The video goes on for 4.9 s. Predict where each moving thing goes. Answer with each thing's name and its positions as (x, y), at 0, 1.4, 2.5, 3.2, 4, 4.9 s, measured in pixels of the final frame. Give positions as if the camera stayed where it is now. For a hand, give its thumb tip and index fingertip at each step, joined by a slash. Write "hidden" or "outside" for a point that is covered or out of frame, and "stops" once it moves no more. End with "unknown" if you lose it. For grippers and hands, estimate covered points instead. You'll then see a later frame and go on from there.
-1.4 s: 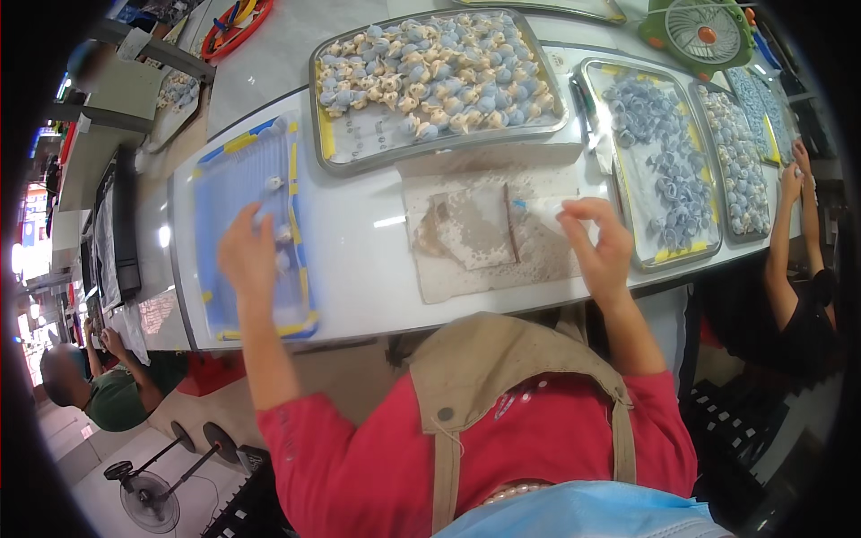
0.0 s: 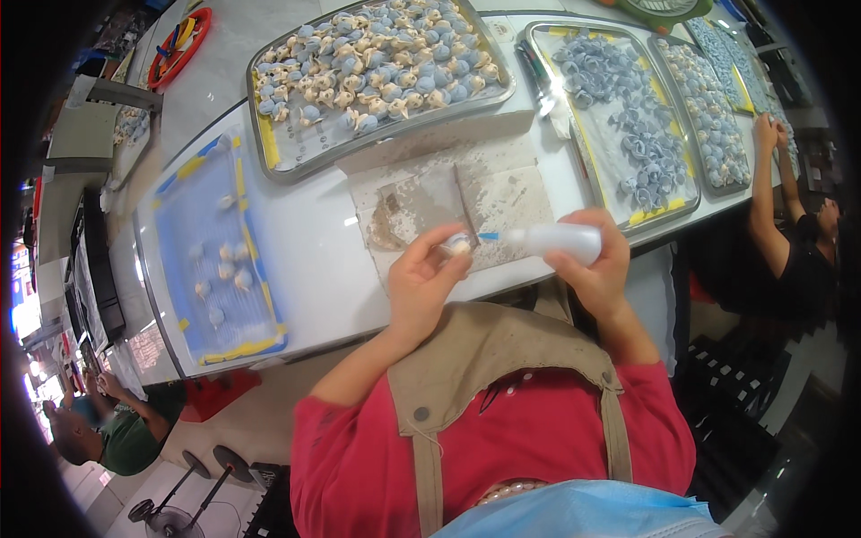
white glue bottle with blue nozzle: (554, 241) (551, 250) (516, 181) stops
small cream and blue doll head: (457, 246) (452, 254) (475, 253) (466, 245) (469, 251) (480, 276)
small light blue plastic hair piece: hidden hidden hidden (475, 249) (471, 249) (481, 275)
left hand: (465, 261)/(454, 227) (458, 264)/(448, 234) (482, 266)/(480, 229) (473, 258)/(463, 220) (483, 263)/(475, 227) (491, 295)/(492, 257)
right hand: (548, 252)/(564, 226) (535, 255)/(557, 234) (618, 122)/(609, 106) (493, 249)/(486, 241) (499, 264)/(499, 250) (489, 297)/(471, 250)

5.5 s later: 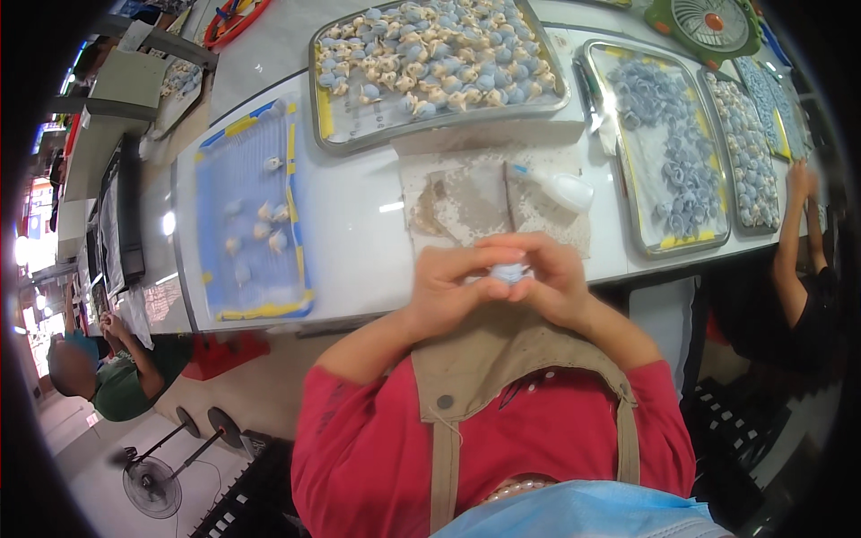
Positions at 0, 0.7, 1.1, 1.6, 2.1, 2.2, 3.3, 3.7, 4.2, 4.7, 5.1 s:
white glue bottle with blue nozzle: (562, 190) (562, 190) (559, 193) (599, 258) (575, 267) (576, 266) (568, 211) (567, 194) stops
small cream and blue doll head: (507, 273) (258, 174) stops
small cream and blue doll head: hidden hidden (450, 202) (497, 242) (492, 247) (493, 247) (457, 263) (500, 248) (525, 236) (523, 241) (524, 246)
small light blue plastic hair piece: (509, 272) (258, 174) stops
small light blue plastic hair piece: hidden hidden hidden hidden hidden hidden hidden (682, 169) (600, 206) (526, 238) (526, 245)
left hand: (504, 287)/(513, 257) (376, 99)/(386, 85) (447, 213)/(449, 178) (499, 258)/(496, 223) (498, 265)/(494, 229) (497, 265)/(493, 230) (442, 272)/(455, 236) (493, 257)/(497, 227) (512, 237)/(520, 215) (517, 248)/(523, 220) (521, 263)/(528, 233)
right hand: (503, 292)/(499, 239) (579, 198)/(584, 179) (561, 214)/(576, 184) (580, 265)/(605, 242) (556, 271)/(582, 250) (558, 270)/(585, 250) (570, 211)/(578, 206) (671, 171)/(679, 159) (581, 224)/(599, 198) (533, 267)/(545, 243) (540, 265)/(547, 252)

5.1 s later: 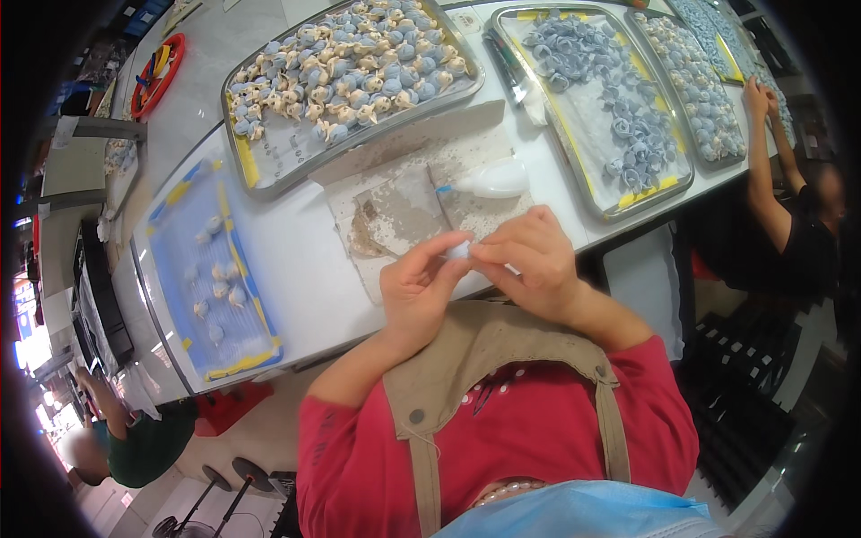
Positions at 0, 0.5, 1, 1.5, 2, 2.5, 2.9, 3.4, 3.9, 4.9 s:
white glue bottle with blue nozzle: (492, 180) (492, 180) (492, 180) (492, 180) (494, 181) (499, 194) (522, 252) (509, 254) (519, 249) (490, 193)
small cream and blue doll head: (457, 252) (471, 272) (461, 293) (353, 273) (270, 257) (214, 246) stops
small cream and blue doll head: hidden hidden hidden hidden hidden (428, 242) (430, 252) (429, 255) (432, 253) (411, 251)
small light blue plastic hair piece: (459, 250) (473, 270) (461, 291) (353, 272) (270, 257) (214, 246) stops
left hand: (463, 266)/(463, 234) (472, 291)/(479, 254) (464, 307)/(473, 278) (217, 250)/(207, 243) (256, 133)/(257, 116) (430, 255)/(421, 221) (440, 267)/(424, 233) (442, 268)/(425, 234) (442, 266)/(427, 236) (419, 266)/(404, 234)
right hand: (484, 264)/(484, 251) (477, 294)/(452, 246) (467, 308)/(441, 262) (507, 197)/(500, 185) (517, 181)/(520, 154) (502, 209)/(510, 184) (511, 261)/(532, 232) (500, 262)/(518, 234) (505, 259)/(525, 232) (553, 132)/(554, 120)

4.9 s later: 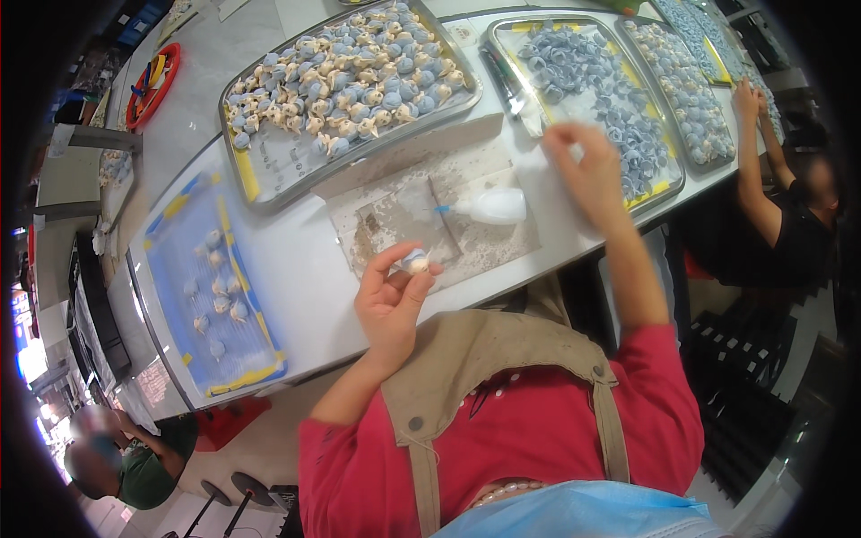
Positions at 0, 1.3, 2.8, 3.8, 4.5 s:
small cream and blue doll head: (416, 262) (460, 270) (472, 295) hidden (203, 269)
small light blue plastic hair piece: hidden (461, 269) (474, 293) hidden (203, 269)
left hand: (425, 277)/(409, 246) (461, 280)/(456, 241) (471, 308)/(474, 276) (212, 228)/(205, 219) (336, 210)/(336, 195)
right hand: (552, 143)/(553, 132) (478, 282)/(463, 256) (479, 305)/(453, 270) (517, 193)/(517, 175) (508, 206)/(514, 176)

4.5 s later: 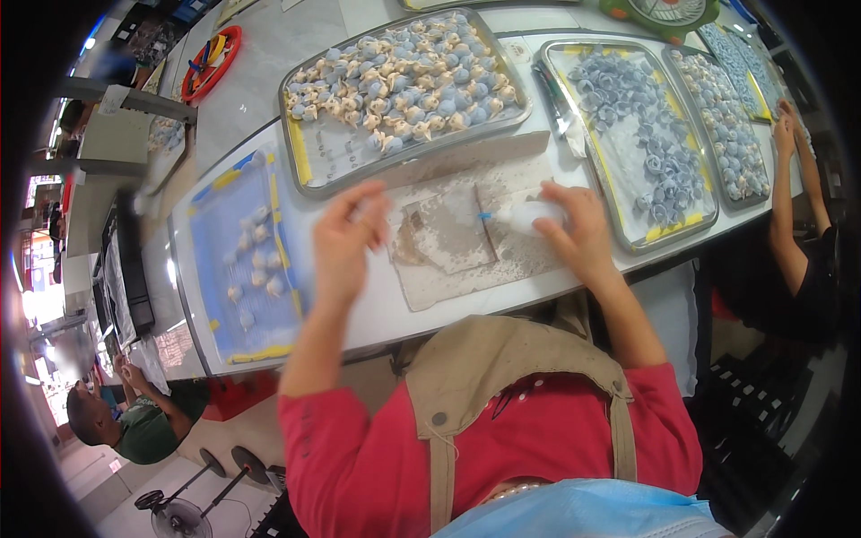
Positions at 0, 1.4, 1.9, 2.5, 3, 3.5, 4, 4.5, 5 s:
white glue bottle with blue nozzle: (531, 215) (554, 274) (557, 268) (535, 218) (524, 217) stops
small cream and blue doll head: (363, 211) (474, 274) (477, 270) (481, 288) (496, 284) (493, 265) (490, 268) (490, 270) (504, 279)
small light blue plastic hair piece: hidden hidden hidden hidden (599, 128) (546, 227) (492, 264) (491, 268) (504, 277)
left hand: (382, 205)/(383, 191) (486, 284)/(477, 252) (484, 282)/(476, 251) (476, 297)/(482, 261) (495, 296)/(498, 262) (494, 282)/(493, 244) (492, 279)/(491, 243) (492, 280)/(494, 252) (500, 293)/(509, 258)
right hand: (543, 220)/(551, 192) (540, 281)/(562, 257) (544, 275)/(565, 254) (538, 218)/(547, 209) (603, 130)/(594, 117) (553, 238)/(551, 216) (509, 282)/(508, 269) (515, 278)/(511, 270) (515, 291)/(508, 244)

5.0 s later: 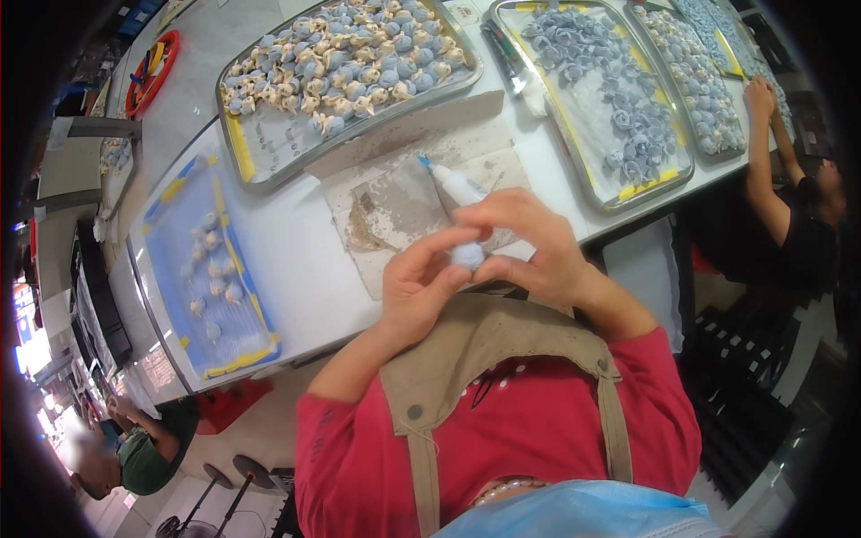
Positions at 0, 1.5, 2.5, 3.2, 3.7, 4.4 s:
white glue bottle with blue nozzle: (460, 187) (466, 190) (508, 202) (510, 254) (519, 248) (514, 244)
small cream and blue doll head: hidden hidden (411, 241) (427, 254) stops
left hand: (464, 271)/(471, 232) (227, 212)/(219, 196) (408, 250)/(399, 218) (441, 266)/(425, 231) (438, 263)/(422, 233) (432, 258)/(416, 231)
right hand: (480, 268)/(467, 217) (480, 214)/(494, 175) (510, 214)/(515, 193) (500, 262)/(525, 236) (509, 256)/(532, 235) (506, 252)/(527, 230)

